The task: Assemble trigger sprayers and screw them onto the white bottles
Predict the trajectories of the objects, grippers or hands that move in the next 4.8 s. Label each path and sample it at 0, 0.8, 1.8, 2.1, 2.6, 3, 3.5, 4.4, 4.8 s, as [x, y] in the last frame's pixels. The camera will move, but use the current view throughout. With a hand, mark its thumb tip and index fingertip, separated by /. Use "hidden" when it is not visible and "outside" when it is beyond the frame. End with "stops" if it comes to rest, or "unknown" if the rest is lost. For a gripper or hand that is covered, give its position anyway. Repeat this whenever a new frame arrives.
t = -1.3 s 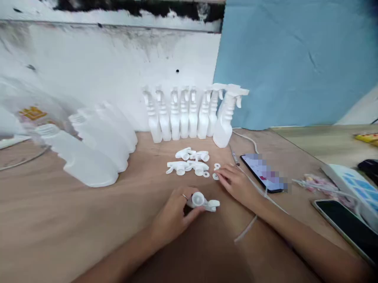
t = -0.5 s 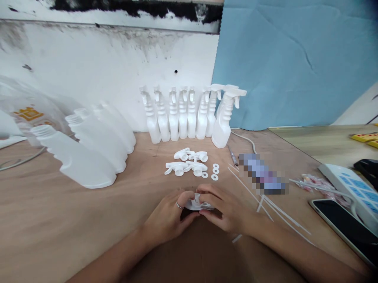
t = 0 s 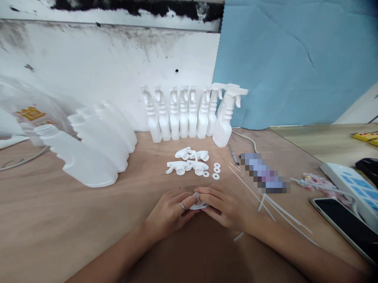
white trigger sprayer head: [199, 202] [201, 196] [201, 199] [201, 198] [201, 197] [199, 197] [195, 198] [229, 171] [250, 162]
thin translucent dip tube: [270, 201] hidden [252, 198] [247, 175] [268, 174] [234, 146] [235, 175] [200, 149] [200, 168]
left hand: [197, 210]/[200, 202] [193, 203]/[195, 192] [196, 208]/[199, 190] [196, 206]/[200, 194] [198, 205]/[200, 192] [198, 206]/[201, 195] [200, 205]/[199, 200] [134, 177]/[102, 166] [119, 175]/[75, 158]
right hand: [204, 207]/[196, 201] [236, 183]/[225, 176] [237, 181]/[230, 172] [239, 167]/[236, 158] [237, 156]/[233, 156] [203, 183]/[205, 191] [195, 191]/[202, 199] [234, 172]/[235, 167] [255, 157]/[250, 157]

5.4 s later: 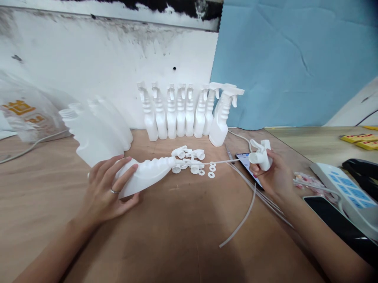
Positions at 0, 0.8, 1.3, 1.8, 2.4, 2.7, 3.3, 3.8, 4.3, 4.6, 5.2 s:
white trigger sprayer head: [261, 156] [256, 158] [214, 182] [212, 184] [213, 184] [215, 192] [217, 187] [215, 191] [233, 163] [213, 80] [216, 91]
white plastic bottle: [139, 176] [147, 182] [163, 194] [163, 195] [163, 195] [164, 197] [164, 194] [161, 195] [184, 186] [188, 135] [208, 125]
left hand: [137, 187]/[138, 167] [143, 192]/[151, 173] [157, 204]/[173, 185] [157, 207]/[174, 187] [157, 207]/[173, 186] [158, 210]/[174, 189] [185, 209]/[187, 180] [192, 201]/[200, 180] [178, 188]/[182, 168] [179, 143]/[178, 128] [210, 133]/[204, 123]
right hand: [266, 150]/[264, 152] [261, 153]/[260, 153] [206, 193]/[209, 178] [205, 189]/[208, 181] [204, 196]/[204, 176] [202, 192]/[206, 193] [203, 190]/[206, 191] [202, 193]/[204, 190] [226, 173]/[224, 170] [228, 165]/[226, 158] [216, 180]/[208, 171]

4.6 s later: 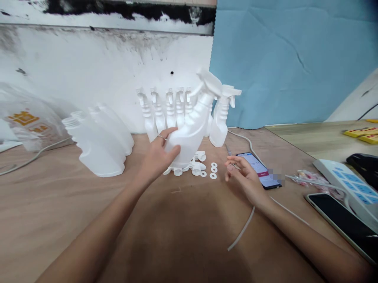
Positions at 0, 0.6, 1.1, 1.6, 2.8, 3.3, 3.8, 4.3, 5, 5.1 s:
white trigger sprayer head: [209, 83] [213, 92] stops
white trigger sprayer head: [197, 167] [197, 167] [197, 167] [199, 167] [203, 208] stops
white plastic bottle: [188, 138] [208, 126] [207, 130] stops
thin translucent dip tube: [252, 214] [252, 214] [252, 214] [252, 214] [252, 214] [252, 214] [252, 214] [252, 214] [242, 225] [221, 203]
small white ring washer: [213, 176] [213, 176] [213, 179] [215, 183] [200, 196] hidden hidden hidden hidden hidden
left hand: [180, 145]/[178, 131] [211, 134]/[203, 125] [209, 140]/[199, 131] [195, 177]/[201, 169] [201, 211]/[206, 191] [202, 211]/[205, 198] [201, 208]/[206, 199] [201, 208]/[205, 197] [202, 208]/[204, 198] [201, 207]/[204, 199]
right hand: [229, 165]/[227, 159] [218, 181]/[210, 172] [218, 182]/[209, 180] [217, 184]/[211, 182] [211, 198]/[201, 197] [208, 210]/[199, 199] [208, 206]/[199, 203] [241, 190]/[229, 191] [235, 194]/[230, 200] [234, 193]/[230, 199]

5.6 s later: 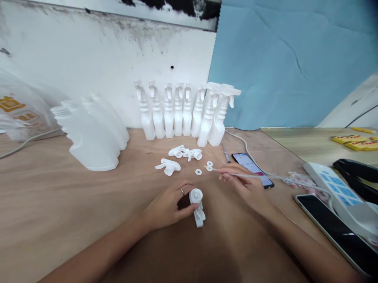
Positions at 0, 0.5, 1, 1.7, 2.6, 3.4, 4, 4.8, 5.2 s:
white trigger sprayer head: [198, 207] [199, 209] [200, 209] [200, 210] [185, 219] [193, 211] [188, 193] [221, 165] [237, 158]
white plastic bottle: [91, 145] [91, 145] [91, 145] [91, 145] [91, 145] [91, 145] [91, 145] [91, 145] [108, 151]
thin translucent dip tube: [239, 175] [240, 163] [246, 164] [245, 164] [235, 183] [239, 171] [142, 167] [191, 150] [194, 157]
left hand: [196, 207]/[199, 195] [199, 210]/[204, 192] [198, 210]/[204, 191] [199, 210]/[205, 193] [191, 192]/[193, 196] [198, 209]/[200, 207] [189, 188]/[189, 183] [109, 159]/[62, 148] unknown
right hand: [227, 175]/[219, 173] [218, 180]/[213, 181] [215, 182]/[209, 182] [215, 183]/[209, 184] [198, 200]/[200, 210] [203, 193]/[203, 202] [198, 199]/[194, 176] [226, 165]/[221, 167] [240, 160]/[239, 163]

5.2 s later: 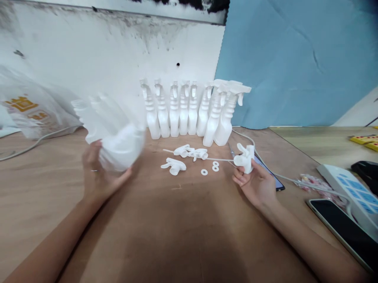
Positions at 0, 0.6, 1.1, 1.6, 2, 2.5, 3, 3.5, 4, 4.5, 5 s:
white trigger sprayer head: [245, 158] [264, 154] [248, 158] [223, 178] [228, 178] [225, 180] [226, 179] [225, 179] [226, 180] [230, 186] [229, 183]
white plastic bottle: [115, 149] [141, 160] [154, 168] [171, 186] [171, 187] [173, 188] [175, 189] [175, 189] [176, 189] [177, 193] [178, 192]
thin translucent dip tube: [201, 157] [216, 155] [212, 163] hidden hidden hidden hidden hidden hidden hidden hidden
right hand: [249, 160]/[248, 164] [269, 156]/[269, 160] [252, 160]/[249, 163] [223, 183]/[218, 177] [221, 184]/[220, 177] [215, 187]/[218, 177] [219, 183]/[220, 174] [217, 188]/[218, 171] [217, 186]/[214, 183] [217, 194]/[218, 192] [218, 178]/[223, 193]

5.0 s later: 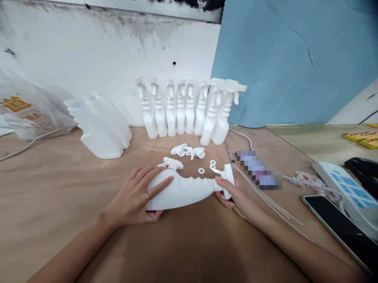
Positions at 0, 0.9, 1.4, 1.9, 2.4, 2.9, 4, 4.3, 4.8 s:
white trigger sprayer head: [225, 181] [221, 187] [229, 179] [204, 120] [192, 90] [200, 93] stops
white trigger sprayer head: [197, 153] [197, 153] [197, 153] [192, 154] [194, 159] [196, 165] [194, 189] [192, 195] [191, 196]
white trigger sprayer head: [179, 150] [179, 150] [179, 150] [179, 150] [177, 161] [174, 162] stops
white trigger sprayer head: [172, 164] [172, 164] [172, 164] [172, 164] [169, 178] stops
white plastic bottle: [174, 190] [165, 193] [175, 192] [185, 150] [190, 127] [197, 128] stops
small white ring washer: [201, 171] [201, 171] [201, 171] hidden hidden hidden [207, 177] [193, 191] [193, 192]
left hand: [160, 202]/[174, 177] [198, 198]/[204, 179] [194, 197]/[197, 172] unknown
right hand: [215, 177]/[219, 191] [208, 188]/[210, 198] [217, 182]/[217, 193] [187, 161]/[184, 146] [181, 178]/[175, 162] [211, 177]/[206, 172] [210, 181]/[205, 181] [202, 204]/[190, 196] [200, 201]/[192, 196]

